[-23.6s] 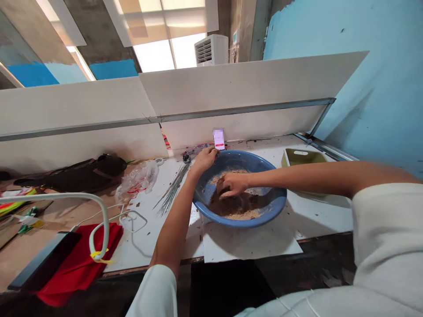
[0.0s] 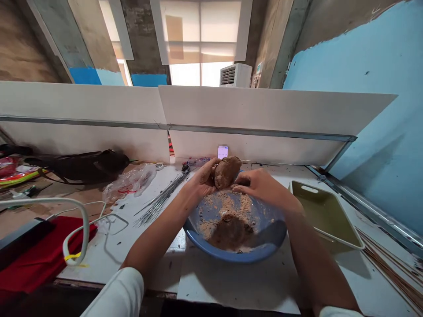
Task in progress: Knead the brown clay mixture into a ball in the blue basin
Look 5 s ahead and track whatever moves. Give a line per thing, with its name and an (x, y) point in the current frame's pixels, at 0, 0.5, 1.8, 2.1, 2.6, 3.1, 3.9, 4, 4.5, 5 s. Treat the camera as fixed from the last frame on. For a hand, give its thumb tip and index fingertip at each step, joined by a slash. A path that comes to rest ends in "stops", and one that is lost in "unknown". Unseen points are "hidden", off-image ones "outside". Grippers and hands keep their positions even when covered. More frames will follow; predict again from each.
brown clay lump: (225, 171) (222, 168) (219, 166) (220, 168) (224, 167) (236, 171) (239, 167) (238, 172) (234, 173) (234, 173)
right hand: (232, 188)/(232, 191) (232, 182)/(231, 184) (234, 169)/(246, 185) (235, 166)/(239, 173) (238, 163)/(235, 149) (225, 187)/(232, 149) (241, 156)/(237, 155) (246, 153)/(235, 157) (227, 194)/(228, 154) (226, 177)/(228, 163)

